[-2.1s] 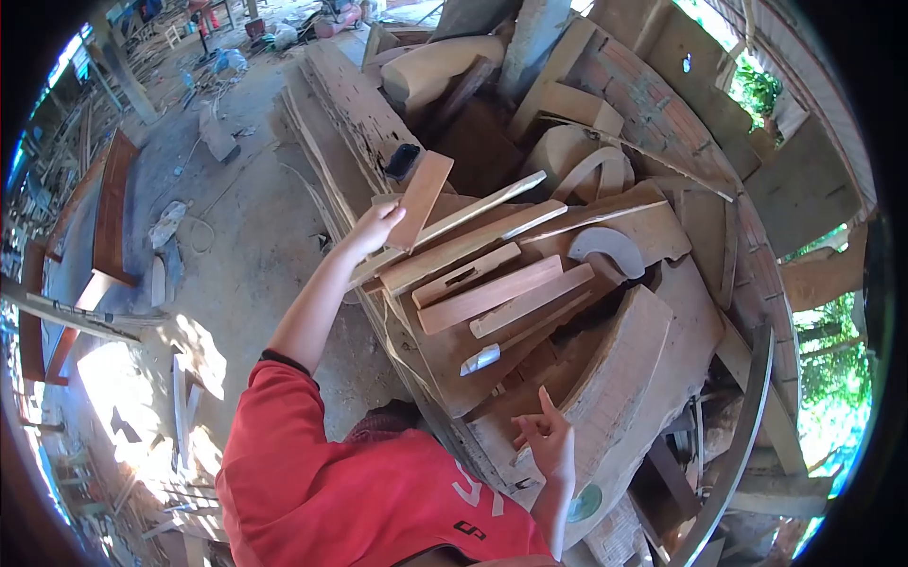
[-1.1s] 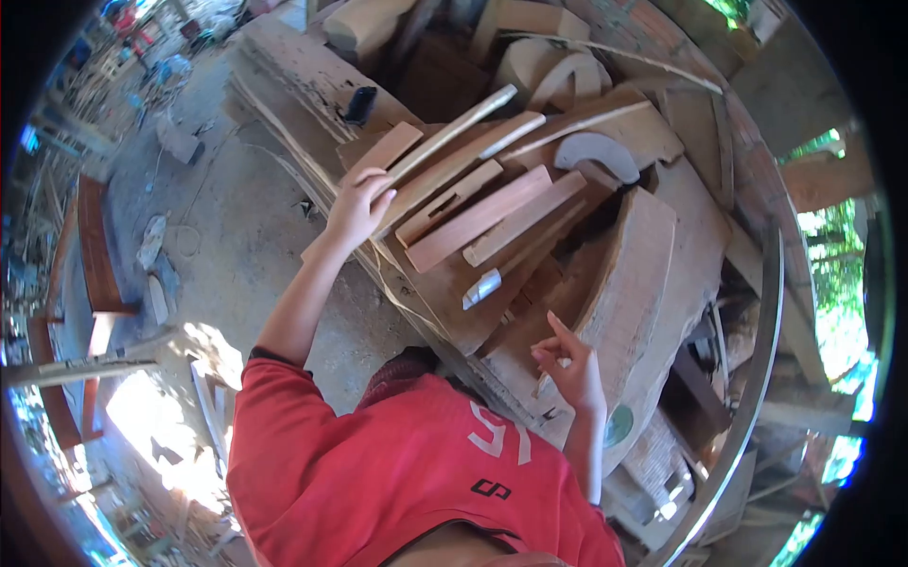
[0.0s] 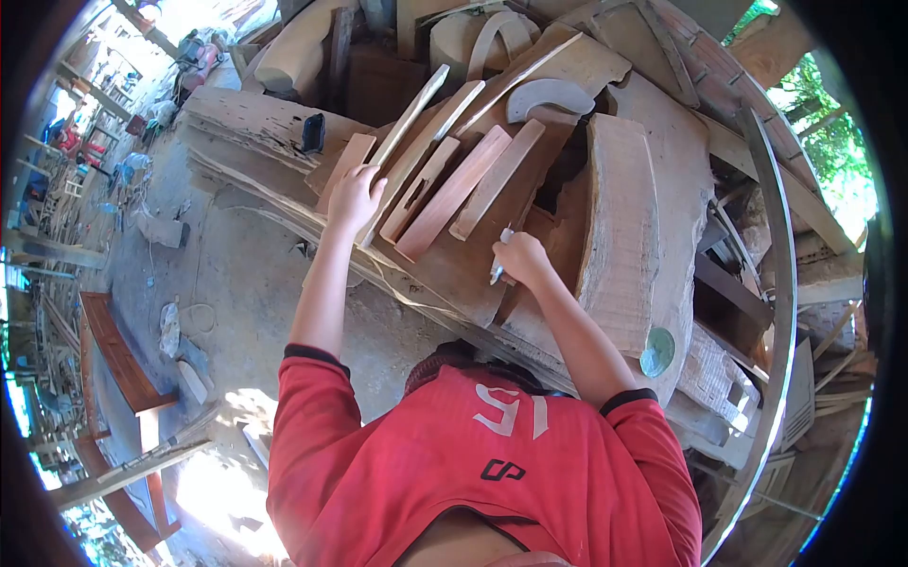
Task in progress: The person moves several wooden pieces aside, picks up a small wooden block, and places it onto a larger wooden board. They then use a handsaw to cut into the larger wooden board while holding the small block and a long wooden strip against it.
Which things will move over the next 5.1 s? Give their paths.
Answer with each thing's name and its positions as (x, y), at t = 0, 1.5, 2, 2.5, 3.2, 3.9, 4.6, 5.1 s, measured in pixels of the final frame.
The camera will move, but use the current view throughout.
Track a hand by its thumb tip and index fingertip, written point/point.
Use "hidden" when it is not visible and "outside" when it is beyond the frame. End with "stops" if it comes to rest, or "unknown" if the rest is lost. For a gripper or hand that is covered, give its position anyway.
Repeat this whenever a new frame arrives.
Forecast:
long pale wooden strip: (379, 159) (567, 221) (579, 229) stops
thin handsaw with white taped handle: (524, 215) (699, 262) (686, 246) (684, 246) (681, 291) (684, 241) (686, 243) (678, 314)
left hand: (383, 181)/(376, 167) (573, 241)/(608, 218) (599, 240)/(608, 207) (667, 267)/(680, 244) stops
right hand: (499, 251)/(505, 261) (692, 332)/(699, 319) (681, 307)/(683, 300) (678, 308)/(675, 311) (668, 363)/(667, 362) (676, 303)/(676, 306) (682, 302)/(682, 306) (664, 380)/(666, 380)

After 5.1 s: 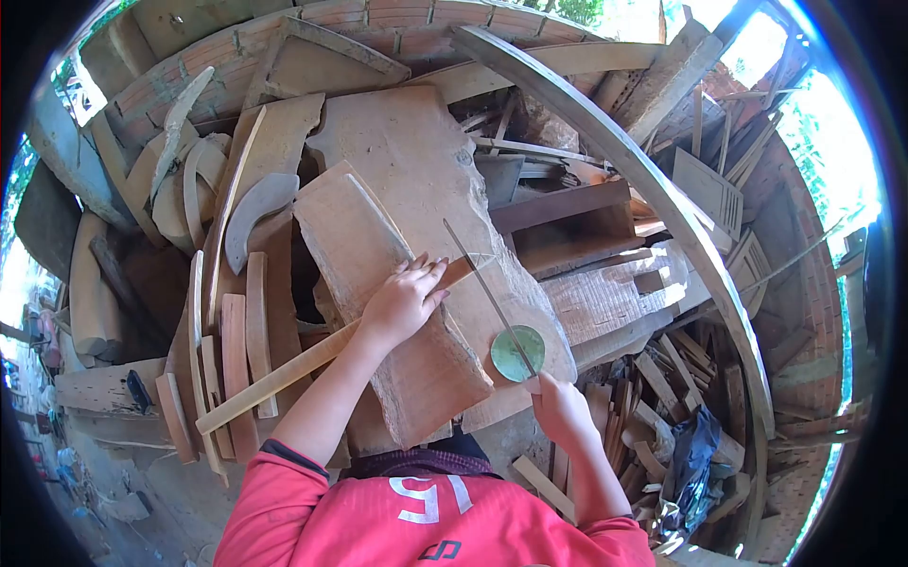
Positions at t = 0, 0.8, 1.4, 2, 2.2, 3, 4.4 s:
thin handsaw with white taped handle: (501, 316) (500, 313) (459, 246) (472, 266) (448, 228) (495, 302) (461, 248)
right hand: (535, 390)/(538, 386) (534, 386)/(537, 383) (497, 317)/(498, 317) (510, 337)/(511, 336) (478, 284)/(480, 287) (532, 376)/(534, 374) (498, 318)/(499, 317)

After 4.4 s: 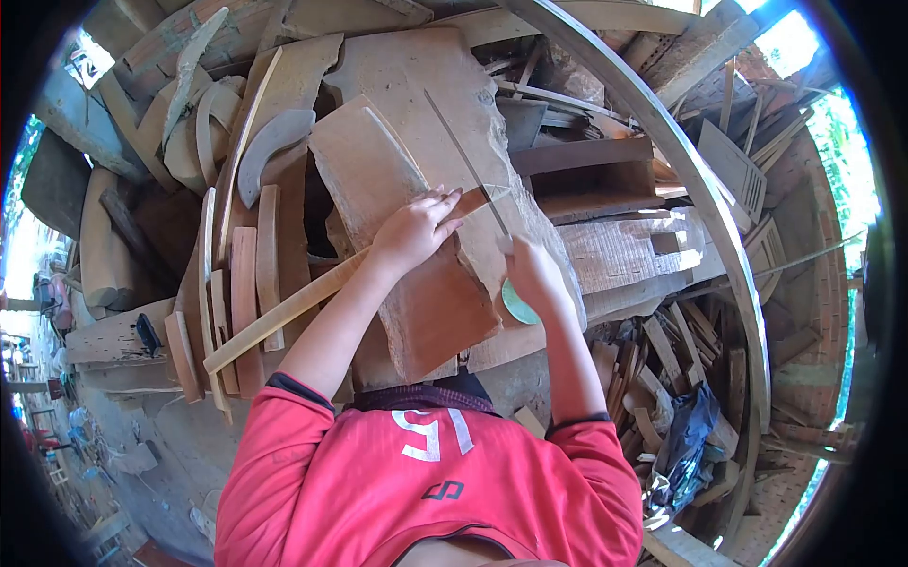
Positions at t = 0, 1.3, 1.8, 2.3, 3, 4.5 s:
thin handsaw with white taped handle: (478, 181) (468, 160) (469, 167) (502, 229) (463, 161) (493, 211)
right hand: (512, 255)/(513, 255) (497, 227)/(496, 228) (496, 230)/(497, 231) (533, 299)/(530, 297) (494, 224)/(497, 227) (515, 284)/(515, 283)

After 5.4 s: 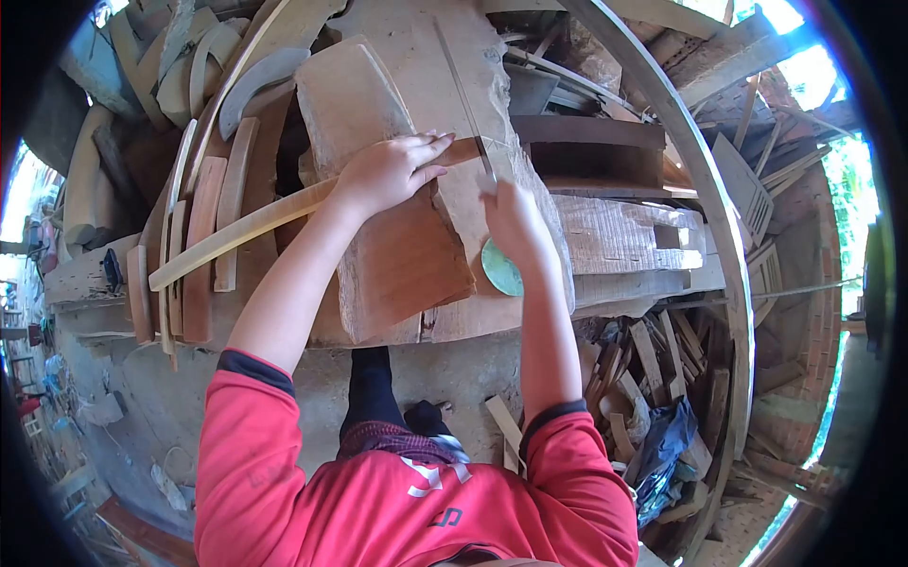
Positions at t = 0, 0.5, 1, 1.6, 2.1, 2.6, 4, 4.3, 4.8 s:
thin handsaw with white taped handle: (470, 119) (494, 179) (489, 178) (481, 151) (490, 190) (480, 147) (493, 187) (509, 237) (476, 138)
right hand: (493, 198)/(494, 201) (522, 270)/(517, 268) (505, 272)/(504, 273) (503, 238)/(500, 240) (507, 284)/(502, 279) (498, 230)/(501, 232) (509, 278)/(508, 280) (526, 333)/(523, 334) (496, 211)/(501, 216)

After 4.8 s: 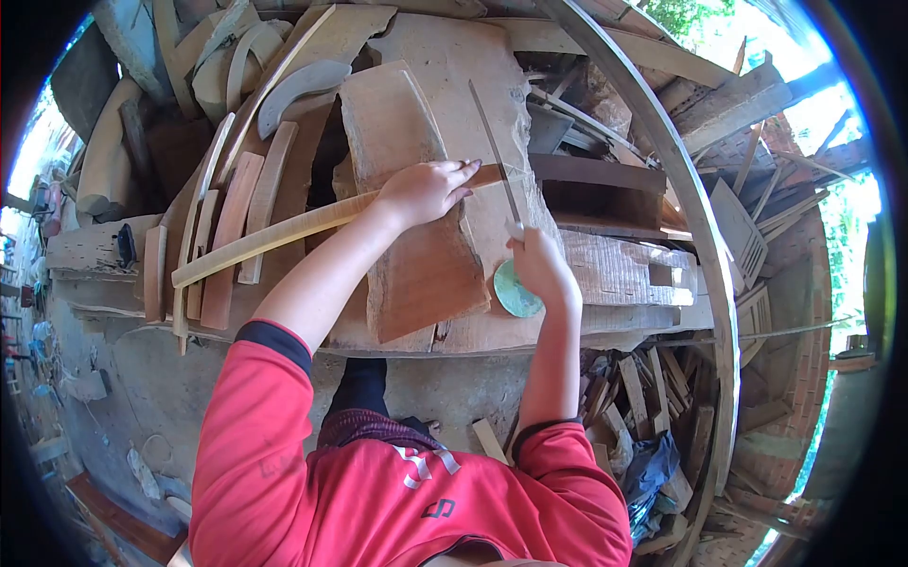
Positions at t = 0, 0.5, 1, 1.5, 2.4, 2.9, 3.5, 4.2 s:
thin handsaw with white taped handle: (502, 173) (502, 178) (508, 190) (515, 227) (518, 245) (494, 144) (517, 246) (501, 168)
right hand: (513, 239)/(517, 244) (508, 255)/(508, 257) (518, 265)/(520, 270) (521, 307)/(519, 309) (523, 324)/(518, 329) (504, 214)/(504, 222) (520, 326)/(514, 327) (504, 242)/(504, 248)

